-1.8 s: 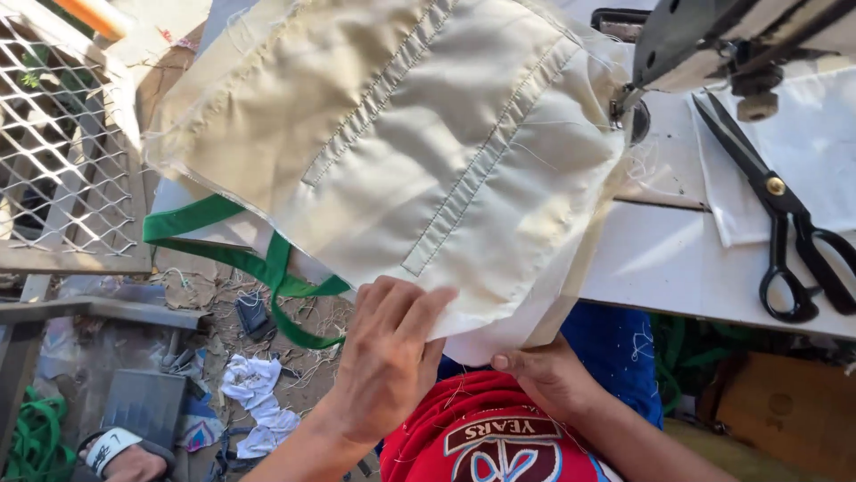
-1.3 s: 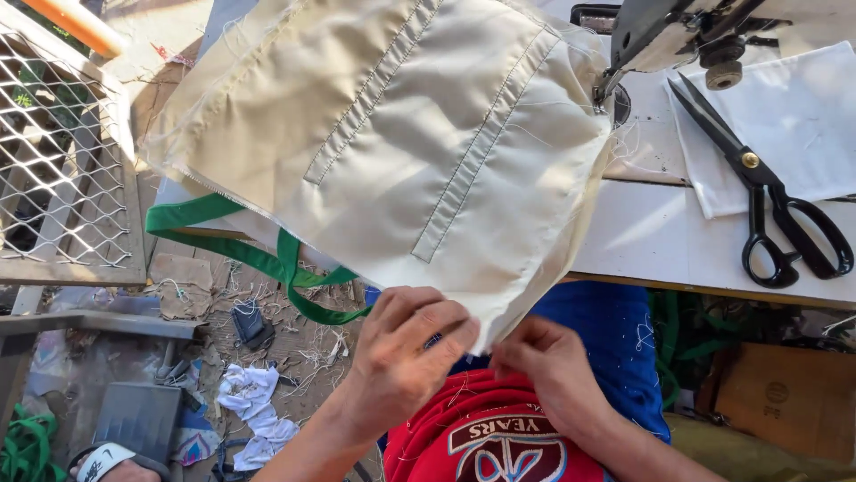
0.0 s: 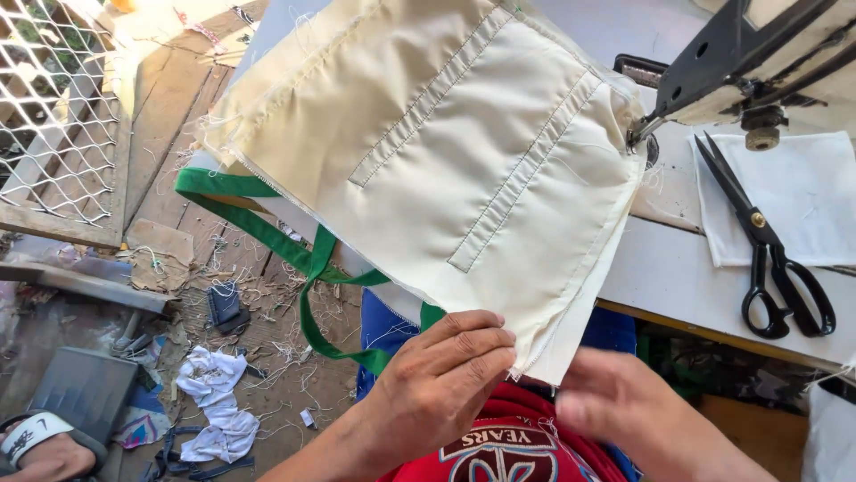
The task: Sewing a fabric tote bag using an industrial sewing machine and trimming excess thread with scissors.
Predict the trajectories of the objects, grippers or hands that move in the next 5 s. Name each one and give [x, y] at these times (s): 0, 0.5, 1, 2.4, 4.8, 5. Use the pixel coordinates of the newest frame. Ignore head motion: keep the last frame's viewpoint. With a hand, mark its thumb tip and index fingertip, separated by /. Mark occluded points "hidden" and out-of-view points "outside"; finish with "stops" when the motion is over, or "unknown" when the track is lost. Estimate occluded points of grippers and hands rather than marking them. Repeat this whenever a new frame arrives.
cream tote bag with green handles: [441, 161] [428, 162] [427, 155] [488, 166] [489, 144] [490, 133]
left hand: [514, 366]/[517, 354] [504, 363]/[483, 348] [494, 338]/[481, 313] [607, 286]/[637, 274] [598, 237]/[622, 223] [601, 224]/[632, 201]
right hand: [555, 395]/[518, 358] [536, 333]/[525, 325] [568, 327]/[554, 313] [546, 413]/[536, 396] unknown

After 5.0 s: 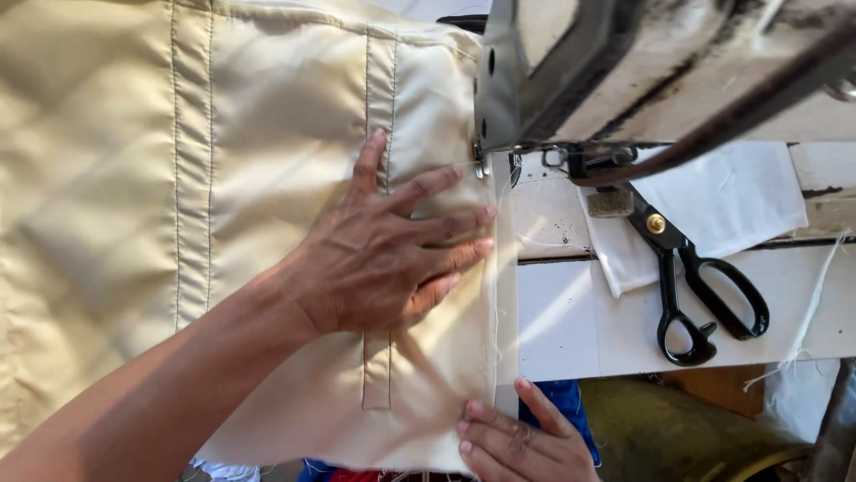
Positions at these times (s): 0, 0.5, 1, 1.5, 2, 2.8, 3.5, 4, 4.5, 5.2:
cream tote bag with green handles: [267, 221] [270, 230] [316, 264] [281, 256] [294, 258] [287, 264] [277, 193] [277, 141] [276, 99] [257, 93]
left hand: [457, 295]/[493, 244] [436, 131]/[470, 122] [454, 96]/[461, 79] [452, 189]/[455, 179] outside [478, 413]/[484, 366] [471, 374]/[491, 341] [465, 311]/[496, 267] [464, 247]/[482, 227] [444, 152]/[476, 112]
right hand: [468, 457]/[456, 455] outside/[463, 457] outside/[472, 458] [469, 471]/[465, 449] [465, 462]/[468, 443] outside/[485, 471] outside/[476, 411] [484, 344]/[475, 325] [477, 286]/[467, 265] [477, 254]/[465, 240]

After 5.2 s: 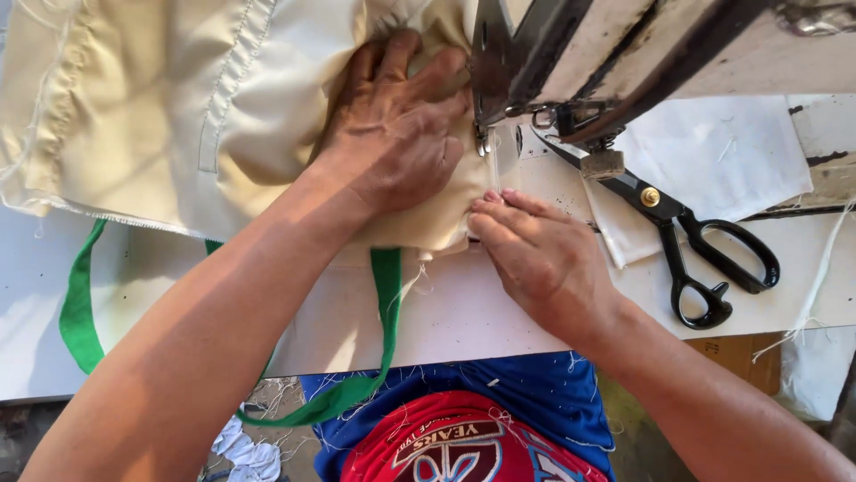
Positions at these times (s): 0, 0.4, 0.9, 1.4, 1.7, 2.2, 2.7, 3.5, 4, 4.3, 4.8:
cream tote bag with green handles: [267, 80] [251, 72] [271, 34] [268, 52] [268, 48] [273, 57] [251, 47] outside outside outside [3, 308]
black tailor scissors: [655, 202] [655, 202] [655, 202] [655, 202] [655, 202] [655, 202] [655, 202] [674, 182] [433, 309] [451, 261] [414, 273]
left hand: [448, 132]/[479, 92] [446, 130]/[453, 110] [455, 203]/[450, 217] [456, 238]/[477, 208] [460, 224]/[478, 191] [446, 187]/[478, 162] [441, 166]/[481, 136] [275, 216]/[271, 144] [266, 244]/[283, 198] [259, 317]/[295, 278] outside/[253, 457]
right hand: [481, 231]/[469, 217] [480, 199]/[469, 184] [484, 204]/[481, 200] [479, 265]/[488, 219] [477, 261]/[483, 204] [845, 214]/outside [844, 208]/outside [729, 273]/[729, 188] [485, 385]/[454, 354] [488, 355]/[487, 309] [446, 344]/[461, 315]

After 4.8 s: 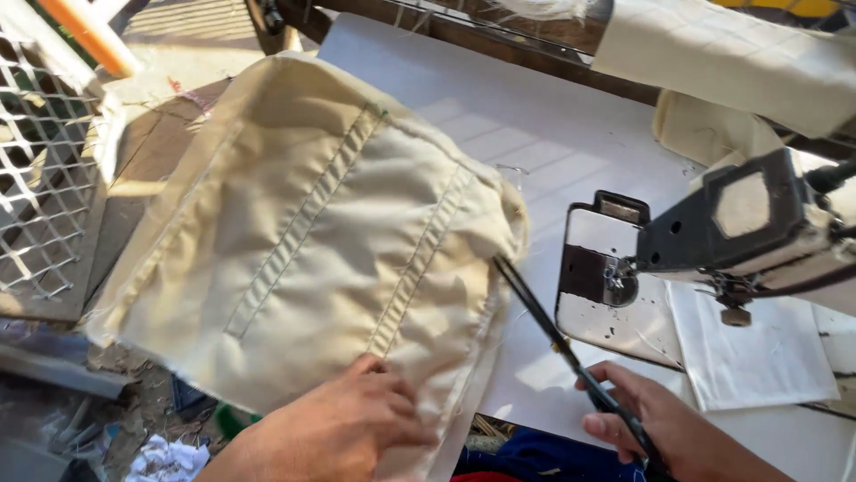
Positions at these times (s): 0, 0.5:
cream tote bag with green handles: [328, 261] [350, 233]
black tailor scissors: [562, 345] [717, 380]
left hand: [416, 465]/[440, 438] [524, 332]/[519, 280]
right hand: [577, 408]/[575, 395] [702, 453]/[727, 428]

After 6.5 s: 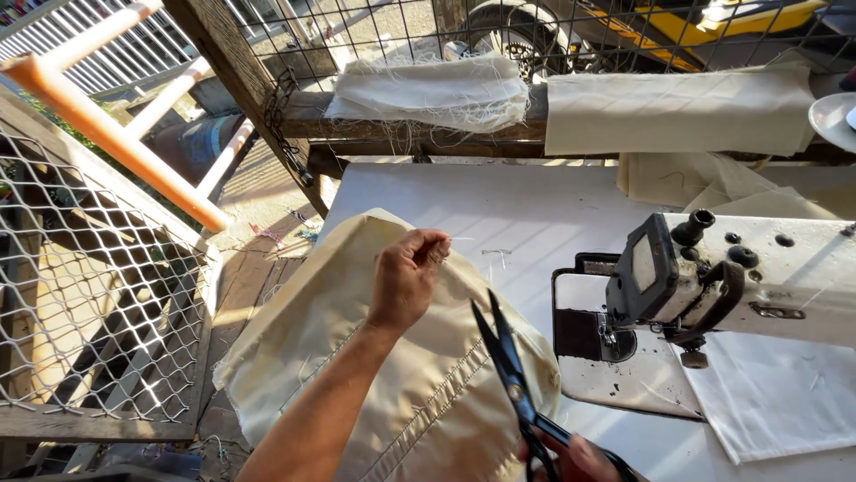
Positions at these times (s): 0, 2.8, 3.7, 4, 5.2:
cream tote bag with green handles: [401, 368] [480, 372] [467, 387] [463, 393] [456, 405]
black tailor scissors: [515, 391] hidden [484, 324] [413, 332] [370, 344]
left hand: [448, 246]/[450, 240] [327, 313]/[324, 318] [313, 316]/[306, 316] [307, 316]/[300, 319] [291, 327]/[285, 331]

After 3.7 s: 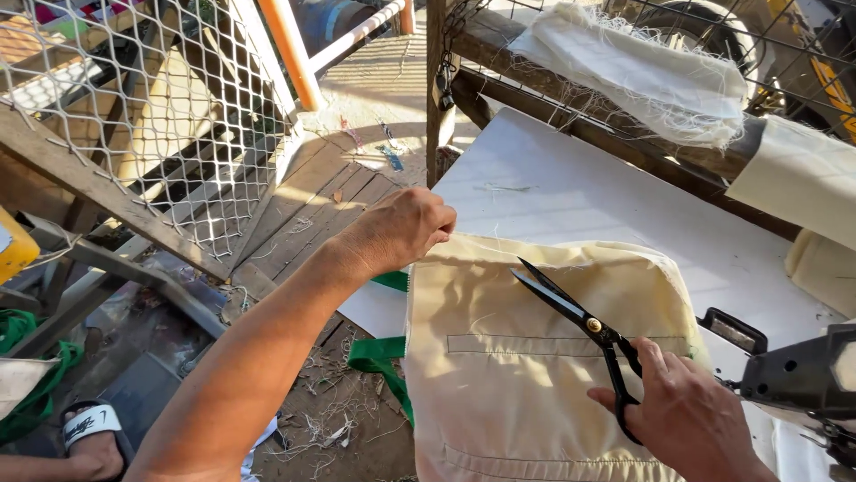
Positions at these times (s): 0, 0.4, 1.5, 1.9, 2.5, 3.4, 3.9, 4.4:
cream tote bag with green handles: [548, 375] [546, 379] [537, 387] [535, 357] [535, 357] [544, 380] [555, 388] [551, 377]
black tailor scissors: [597, 328] [524, 301] [479, 291] [501, 381] [497, 397] [510, 403] [518, 406] [477, 365]
left hand: [443, 240]/[438, 237] [442, 238]/[436, 238] [425, 241]/[418, 242] [210, 226]/[193, 177] [342, 354]/[335, 337] [453, 323]/[439, 262] [457, 268]/[463, 256] [445, 265]/[452, 251]
right hand: [593, 391]/[638, 352] [534, 362]/[567, 315] [499, 350]/[524, 302] [536, 434]/[540, 374] [533, 471]/[522, 413] unknown

